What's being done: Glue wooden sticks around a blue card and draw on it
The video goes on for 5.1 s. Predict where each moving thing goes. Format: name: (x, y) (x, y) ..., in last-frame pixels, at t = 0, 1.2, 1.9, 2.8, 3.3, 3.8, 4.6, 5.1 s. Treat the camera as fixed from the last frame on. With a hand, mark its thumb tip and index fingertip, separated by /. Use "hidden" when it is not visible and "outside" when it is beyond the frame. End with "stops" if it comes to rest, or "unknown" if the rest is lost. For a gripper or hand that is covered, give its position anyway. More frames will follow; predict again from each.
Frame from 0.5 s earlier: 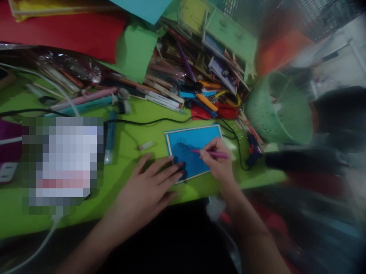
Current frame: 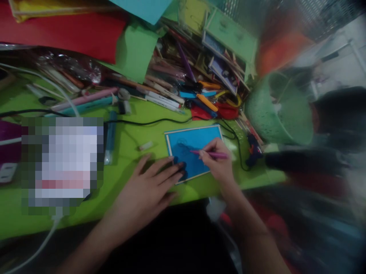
pink pen: (212, 154) (239, 158) (235, 173) (233, 177) (239, 174) (246, 171) (248, 170) (242, 163)
left hand: (179, 188)/(185, 173) (172, 183)/(180, 167) (171, 136)/(170, 130) (169, 132)/(164, 131) (162, 122)/(156, 128) (152, 116)/(153, 119) (223, 229)/(206, 197) unknown
right hand: (201, 151)/(206, 153) (231, 151)/(224, 146) (224, 174)/(224, 166) (222, 179)/(222, 171) unknown

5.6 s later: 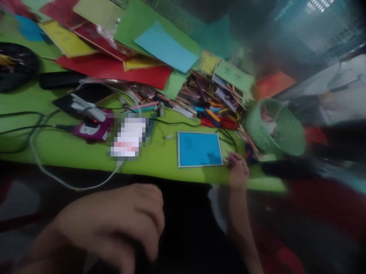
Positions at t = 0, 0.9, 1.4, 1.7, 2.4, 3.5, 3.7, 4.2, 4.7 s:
pink pen: (239, 162) (221, 138) (223, 136) (224, 136) (221, 141) (221, 141) (221, 141) (227, 143) (230, 149)
left hand: outside (188, 176)/(196, 169) (189, 175)/(196, 167) (190, 175)/(197, 166) (206, 180)/(210, 168) (205, 178)/(209, 168) (205, 179)/(210, 167) (185, 152)/(188, 147) (166, 137)/(169, 140)
right hand: (238, 160)/(232, 155) (215, 136)/(211, 134) (218, 134)/(214, 131) (218, 133)/(213, 134) (212, 140)/(212, 140) (213, 138)/(214, 140) (213, 139)/(214, 140) (218, 140)/(218, 140) (219, 145)/(220, 144)

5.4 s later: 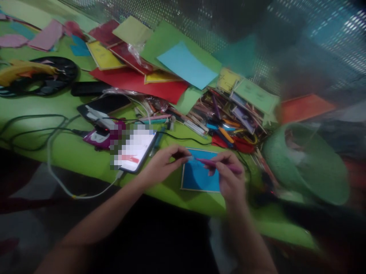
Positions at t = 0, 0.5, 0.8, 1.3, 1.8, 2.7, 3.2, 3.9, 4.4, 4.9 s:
pink pen: (219, 166) (209, 165) (207, 169) (224, 124) hidden hidden hidden hidden hidden hidden
teal pen: hidden hidden hidden hidden hidden (201, 158) (261, 188) (233, 167) stops
small translucent pen cap: (189, 158) (190, 162) (188, 167) hidden hidden hidden hidden hidden hidden hidden
left hand: (189, 158)/(189, 156) (190, 164)/(189, 163) (187, 168)/(185, 168) (181, 157)/(182, 139) (182, 164)/(189, 156) (184, 160)/(188, 152) (182, 179)/(177, 185) (200, 199)/(201, 197) stops
right hand: (216, 162)/(215, 162) (207, 161)/(207, 165) (202, 163)/(204, 169) (217, 125)/(219, 120) (179, 120)/(179, 118) (208, 161)/(212, 156) (268, 183)/(256, 191) (224, 163)/(223, 161) (223, 163)/(224, 164) (223, 163)/(225, 165)

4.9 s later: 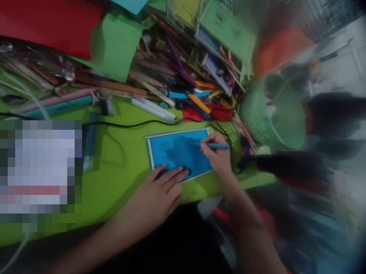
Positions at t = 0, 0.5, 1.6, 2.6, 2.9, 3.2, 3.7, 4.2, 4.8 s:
left hand: (182, 192)/(182, 189) (180, 192)/(182, 190) (181, 192)/(183, 190) (181, 192)/(182, 191) (182, 192)/(182, 192) (194, 195)/(192, 191) (196, 189)/(194, 184) stops

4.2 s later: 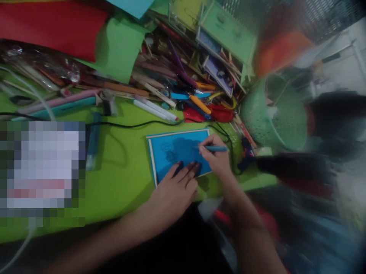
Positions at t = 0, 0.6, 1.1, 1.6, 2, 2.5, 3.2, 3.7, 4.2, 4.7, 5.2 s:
right hand: (200, 147)/(202, 148) (196, 146)/(199, 146) (194, 142)/(197, 142) (199, 140)/(202, 141) (203, 141)/(206, 142) (204, 144)/(207, 145) (201, 147)/(204, 149) (201, 145)/(203, 147) (199, 146)/(201, 148) (203, 142)/(202, 140) (200, 142)/(204, 143)

